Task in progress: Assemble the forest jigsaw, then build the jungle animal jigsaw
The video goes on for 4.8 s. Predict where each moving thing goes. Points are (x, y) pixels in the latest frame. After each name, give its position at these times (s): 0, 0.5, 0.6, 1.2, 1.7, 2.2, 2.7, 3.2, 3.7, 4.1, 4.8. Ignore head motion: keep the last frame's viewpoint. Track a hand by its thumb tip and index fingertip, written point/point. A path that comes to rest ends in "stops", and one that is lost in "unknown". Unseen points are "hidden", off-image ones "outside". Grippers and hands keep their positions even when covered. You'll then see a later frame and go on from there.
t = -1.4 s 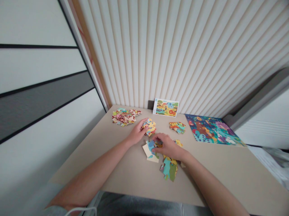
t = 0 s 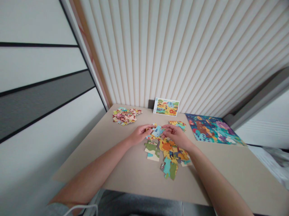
light blue puzzle piece: (158, 131) (153, 124) stops
green and cream corner puzzle piece: (151, 146) (151, 146) (151, 146) (174, 126) (177, 126) hidden hidden hidden hidden hidden hidden
orange and yellow lion puzzle piece: (167, 146) (167, 146) (167, 146) (167, 146) (165, 145) (164, 137) (171, 124) (177, 123) (175, 127) (175, 127) hidden
green and red puzzle piece: hidden hidden hidden hidden hidden hidden (164, 143) (164, 143) (163, 142) (164, 141) (161, 129)
left hand: (152, 131)/(155, 128) (150, 126)/(151, 123) (150, 126)/(151, 123) (150, 126)/(150, 123) (150, 127)/(150, 124) (151, 127)/(151, 124) (151, 127)/(151, 124) (150, 127)/(151, 124) (150, 127)/(150, 124) (150, 127)/(151, 124) (152, 129)/(153, 125)
right hand: (163, 132)/(161, 129) (155, 146)/(154, 139) (153, 151)/(152, 142) (175, 124)/(177, 123) (167, 148)/(165, 140) (168, 135)/(165, 131) (175, 123)/(176, 122) (182, 121)/(184, 119) (166, 143)/(164, 137) (164, 144)/(166, 139) (164, 132)/(163, 125)

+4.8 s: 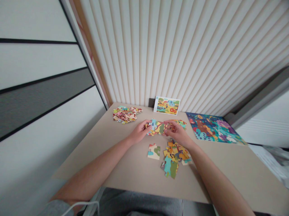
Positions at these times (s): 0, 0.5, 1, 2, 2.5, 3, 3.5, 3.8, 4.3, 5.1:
green and red puzzle piece: (161, 128) (158, 129) (175, 123) (175, 123) hidden hidden hidden hidden hidden hidden
cream, teal and olive corner puzzle piece: (154, 152) (154, 152) (154, 152) (154, 155) (170, 125) (171, 127) (170, 128) (169, 127) (173, 124) (173, 125)
right hand: (165, 131)/(164, 124) (162, 132)/(161, 126) (177, 123)/(178, 119) (159, 152)/(159, 150) (175, 123)/(174, 123) (176, 128)/(176, 129) (173, 135)/(170, 128) (172, 131)/(169, 131) (176, 127)/(174, 126) (177, 142)/(175, 137)

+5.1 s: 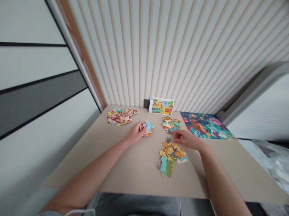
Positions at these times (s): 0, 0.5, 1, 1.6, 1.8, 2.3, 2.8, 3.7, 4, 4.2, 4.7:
stack of jungle puzzle pieces: (148, 128) (148, 128) (148, 129) (149, 129) (149, 130) (149, 129) (149, 130) (150, 135) (151, 133) stops
yellow and gray patterned puzzle piece: (170, 142) (166, 142) (166, 141) (165, 133) (165, 128) (168, 125) (167, 123) hidden hidden hidden hidden
yellow and orange puzzle piece: hidden (163, 145) (163, 145) (161, 137) (161, 138) (161, 138) (162, 137) (154, 135) (153, 131) stops
left hand: (148, 128)/(147, 126) (148, 129)/(148, 126) (148, 128)/(148, 126) (148, 129)/(149, 127) (149, 130)/(149, 128) (149, 130)/(149, 128) (149, 130)/(149, 128) (152, 135)/(152, 131) (151, 132)/(150, 130) stops
right hand: (172, 141)/(171, 136) (168, 143)/(168, 139) (170, 144)/(170, 141) (169, 132)/(169, 130) (170, 129)/(169, 120) (174, 125)/(176, 120) (164, 142)/(163, 134) (160, 135)/(162, 134) (171, 144)/(170, 137) (173, 146)/(172, 138) (173, 145)/(174, 139)

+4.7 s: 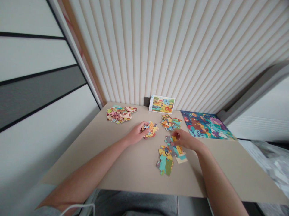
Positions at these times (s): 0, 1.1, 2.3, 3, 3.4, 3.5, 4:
gray, teal and yellow puzzle piece: (177, 148) (162, 126) (150, 129) stops
teal and orange puzzle piece: (170, 141) (170, 141) (169, 124) (171, 123) hidden hidden hidden
cream, teal and red puzzle piece: (181, 157) (181, 157) (181, 157) (178, 154) (175, 149) (172, 139) (167, 129)
right hand: (172, 144)/(173, 138) (168, 128)/(168, 125) (173, 128)/(174, 125) (175, 151)/(175, 146) (171, 144)/(175, 142) (172, 135)/(175, 135) (169, 164)/(163, 154)

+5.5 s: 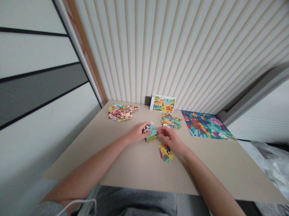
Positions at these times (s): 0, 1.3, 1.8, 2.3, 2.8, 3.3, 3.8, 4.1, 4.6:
stack of jungle puzzle pieces: (150, 132) (150, 133) (146, 129) (143, 129) (145, 130) (131, 135) (119, 133) (113, 134) (113, 134)
pile of jungle puzzle edge pieces: (172, 121) (172, 121) (172, 121) (171, 124) (167, 128) (161, 137) (158, 144) (160, 145) (161, 137)
yellow and navy puzzle piece: (167, 151) (152, 134) (148, 129) hidden hidden hidden hidden hidden hidden
yellow and red puzzle piece: (165, 155) (165, 152) (164, 148) (166, 131) (164, 136) (156, 146) (150, 152) hidden hidden
left hand: (152, 133)/(152, 128) (152, 134)/(152, 128) (148, 128)/(148, 123) (143, 124)/(144, 117) (150, 137)/(150, 127) (134, 142)/(137, 133) (122, 139)/(130, 130) (150, 159)/(160, 139) (158, 147)/(164, 133)
right hand: (159, 135)/(159, 134) (163, 152)/(157, 137) (164, 149)/(165, 142) (175, 123)/(177, 118) (169, 129)/(168, 123) (171, 130)/(166, 127) (165, 135)/(161, 131) (166, 129)/(162, 125) (165, 127)/(161, 127)

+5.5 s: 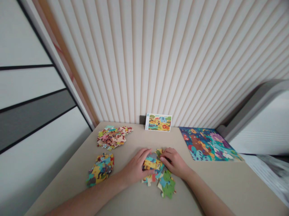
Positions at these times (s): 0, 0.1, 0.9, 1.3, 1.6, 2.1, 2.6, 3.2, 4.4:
pile of jungle puzzle edge pieces: (159, 173) (158, 171) (156, 176) (155, 176) (155, 176) (155, 176) (155, 176) (155, 176) (160, 181)
green and cream corner puzzle piece: hidden hidden hidden hidden (160, 151) (162, 145) (151, 149) (146, 145) (146, 145)
orange and yellow lion puzzle piece: hidden hidden (155, 160) (156, 162) (154, 162) (156, 171) (156, 171) (156, 171) (156, 178)
left hand: (154, 172)/(153, 150) (153, 171)/(153, 151) (149, 161)/(151, 161) (150, 164)/(152, 151) (148, 165)/(153, 151) (151, 165)/(157, 157) (146, 154)/(150, 148) (147, 157)/(149, 149) (153, 186)/(159, 176)
right hand: (161, 158)/(160, 160) (160, 162)/(159, 159) (161, 157)/(162, 157) (164, 155)/(166, 157) (166, 150)/(166, 153) (166, 150)/(165, 141) (161, 157)/(157, 150) (161, 157)/(157, 154) (167, 154)/(163, 152)

